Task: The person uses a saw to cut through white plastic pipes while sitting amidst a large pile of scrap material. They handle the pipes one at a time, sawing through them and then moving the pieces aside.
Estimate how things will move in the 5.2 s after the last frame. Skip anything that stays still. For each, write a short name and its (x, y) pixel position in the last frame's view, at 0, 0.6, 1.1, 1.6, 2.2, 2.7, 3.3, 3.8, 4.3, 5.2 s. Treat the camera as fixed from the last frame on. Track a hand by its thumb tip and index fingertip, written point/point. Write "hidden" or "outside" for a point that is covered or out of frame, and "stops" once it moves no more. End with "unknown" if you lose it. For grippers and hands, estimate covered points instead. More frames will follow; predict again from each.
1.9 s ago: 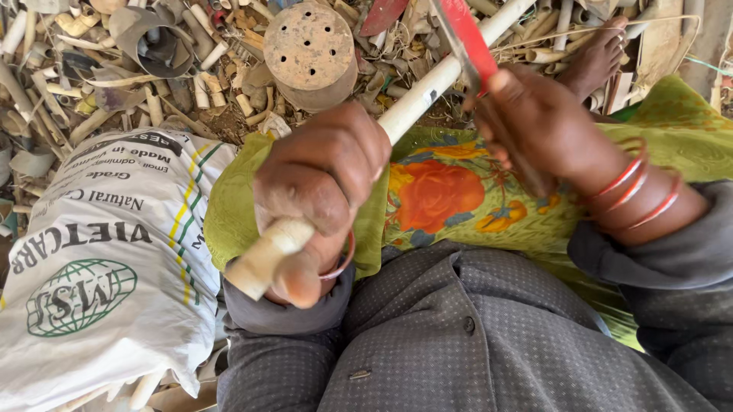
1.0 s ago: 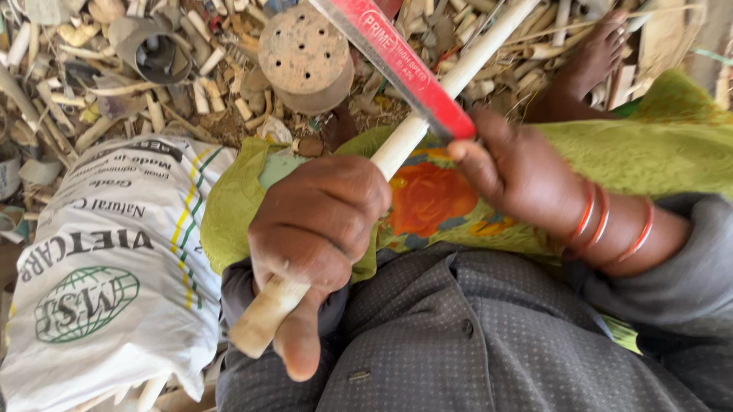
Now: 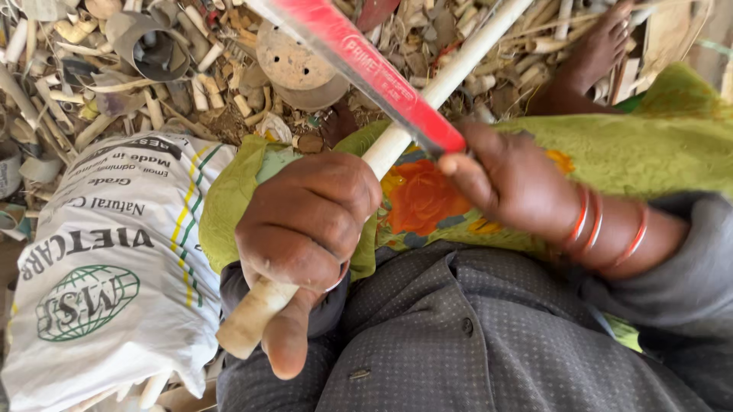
white plastic pipe: (385, 151) (369, 137) (359, 135) (359, 135) (361, 148) (348, 130) (373, 150) (376, 156) (368, 141) (370, 133)
red saw blade with handle: (376, 74) (453, 53) (422, 56) (459, 45) (351, 95) (354, 79) (321, 102) (311, 120) (448, 70) (400, 72)
left hand: (270, 408)/(317, 285) (248, 325)/(313, 241) (218, 273)/(294, 220) (234, 334)/(290, 212) (230, 371)/(306, 225) (203, 309)/(276, 194) (247, 366)/(324, 238) (247, 371)/(321, 248) (220, 381)/(309, 246) (183, 365)/(291, 240)
right hand: (441, 161)/(449, 143) (466, 104)/(456, 116) (440, 129)/(452, 123) (465, 82)/(464, 86) (430, 197)/(428, 136) (428, 140)/(432, 108) (427, 192)/(428, 140) (420, 185)/(426, 136) (452, 117)/(461, 84) (428, 158)/(436, 112)

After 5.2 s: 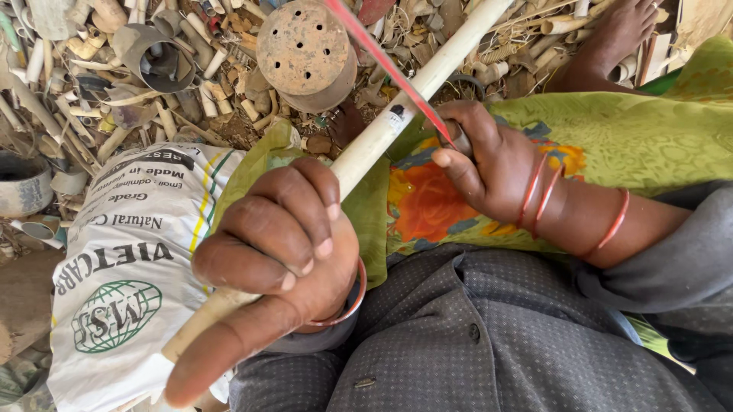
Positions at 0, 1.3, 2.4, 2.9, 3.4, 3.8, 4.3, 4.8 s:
white plastic pipe: (361, 157) (372, 169) (375, 163) (373, 162) (364, 161) (365, 161) (362, 161) (359, 151)
red saw blade with handle: (399, 78) (447, 71) (418, 75) (390, 90) (401, 81) (404, 82) (378, 89) (435, 70)
left hand: (180, 404)/(279, 278) outside/(312, 287) (219, 410)/(310, 282) (217, 401)/(309, 278) (204, 391)/(301, 273) (205, 391)/(302, 272) (193, 396)/(294, 274) (184, 372)/(287, 261)
right hand: (432, 168)/(440, 117) (476, 117)/(443, 127) (450, 148)/(439, 152) (439, 172)/(431, 154) (440, 164)/(442, 153) (439, 167)/(435, 164) (439, 167)/(438, 150) (444, 149)/(442, 147)

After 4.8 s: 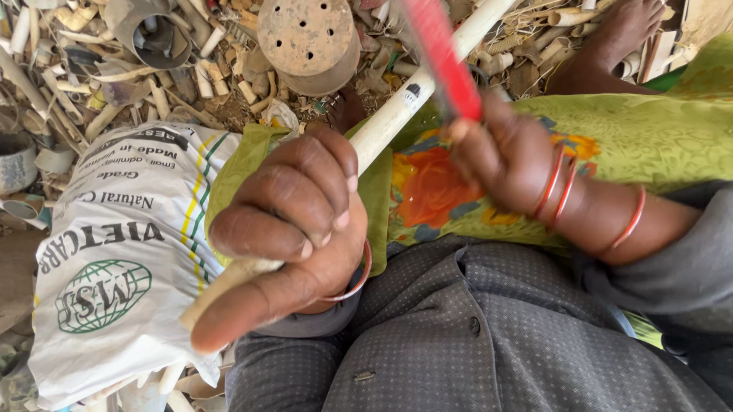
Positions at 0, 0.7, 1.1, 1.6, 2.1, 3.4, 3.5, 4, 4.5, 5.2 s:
white plastic pipe: (372, 137) (366, 136) (377, 161) (394, 168) (379, 162) (389, 153) (392, 152) (389, 152) (396, 160) (391, 164)
red saw blade with handle: (444, 59) (365, 83) (477, 54) (453, 67) (495, 46) (483, 41) (435, 61) (423, 58) (425, 56) (386, 67)
left hand: (186, 360)/(295, 249) (187, 341)/(296, 240) (273, 313)/(297, 300) (346, 333)/(328, 313) (297, 310)/(306, 300) (247, 407)/(324, 269) (253, 411)/(327, 271) (270, 389)/(323, 281) (351, 328)/(339, 292) (341, 334)/(327, 301)
right hand: (450, 141)/(448, 139) (437, 180)/(438, 155) (489, 111)/(470, 117) (461, 136)/(449, 125) (492, 68)/(476, 90) (482, 89)/(474, 99) (456, 151)/(447, 140) (456, 151)/(453, 146) (459, 149)/(454, 144) (449, 168)/(452, 148)

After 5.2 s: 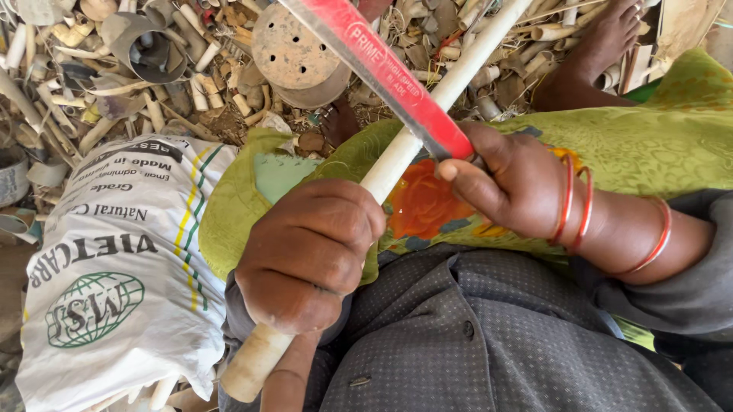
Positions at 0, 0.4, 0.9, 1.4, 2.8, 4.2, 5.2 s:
white plastic pipe: (389, 167) (388, 176) (392, 167) (387, 162) (379, 175) (376, 158) (375, 157)
red saw blade with handle: (384, 73) (366, 99) (469, 48) (470, 46) (340, 110) (466, 49) (482, 44)
left hand: (339, 336)/(326, 303) (356, 336)/(335, 299) (351, 324)/(339, 293) (286, 399)/(328, 288) outside/(324, 289) (227, 389)/(314, 260) (237, 377)/(315, 260)
right hand: (445, 173)/(448, 153) (441, 209)/(439, 181) (471, 102)/(471, 109) (472, 96)/(469, 104) (433, 209)/(431, 171) (467, 93)/(461, 111) (477, 79)/(469, 97)

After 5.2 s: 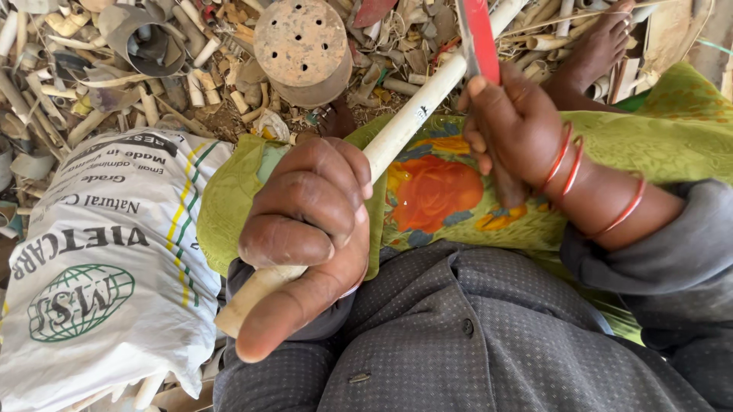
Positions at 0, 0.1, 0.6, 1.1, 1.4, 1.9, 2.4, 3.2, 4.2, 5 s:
red saw blade with handle: (480, 50) (441, 60) (456, 54) (472, 47) (411, 65) (357, 91) (355, 97) (469, 53) (466, 51) (403, 72)
left hand: (243, 362)/(324, 246) (230, 351)/(316, 238) (248, 358)/(325, 245) (272, 402)/(330, 263) (275, 402)/(331, 264) (272, 394)/(330, 261) (238, 364)/(322, 248) (244, 362)/(329, 242) (249, 359)/(330, 238) (277, 387)/(329, 258)
right hand: (475, 83)/(466, 100) (453, 133)/(447, 138) (460, 114)/(461, 126) (472, 93)/(466, 103) (451, 155)/(453, 149) (438, 190)/(435, 168) (425, 193)/(428, 172) (468, 101)/(463, 114) (466, 94)/(459, 112) (444, 162)/(446, 148)

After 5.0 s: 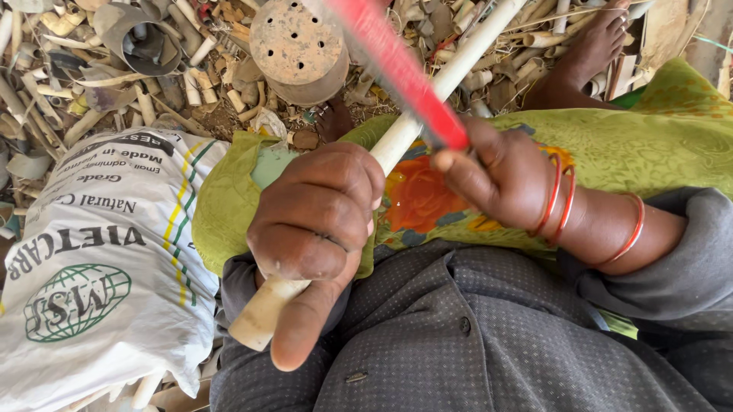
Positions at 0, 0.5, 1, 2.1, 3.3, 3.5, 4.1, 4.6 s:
red saw blade with handle: (401, 71) (351, 85) (416, 62) (444, 57) (445, 60) (450, 58) (423, 70) (448, 59)
left hand: (276, 391)/(328, 258) (280, 399)/(335, 266) (238, 372)/(323, 247) (262, 370)/(335, 250) (272, 369)/(345, 253) (281, 357)/(349, 253) (273, 349)/(343, 249) (292, 342)/(347, 249)
right hand: (442, 162)/(444, 148) (432, 185)/(432, 155) (441, 156)/(442, 145) (460, 123)/(453, 135) (452, 135)/(443, 137) (454, 125)/(449, 133) (442, 159)/(441, 154) (459, 127)/(454, 135)

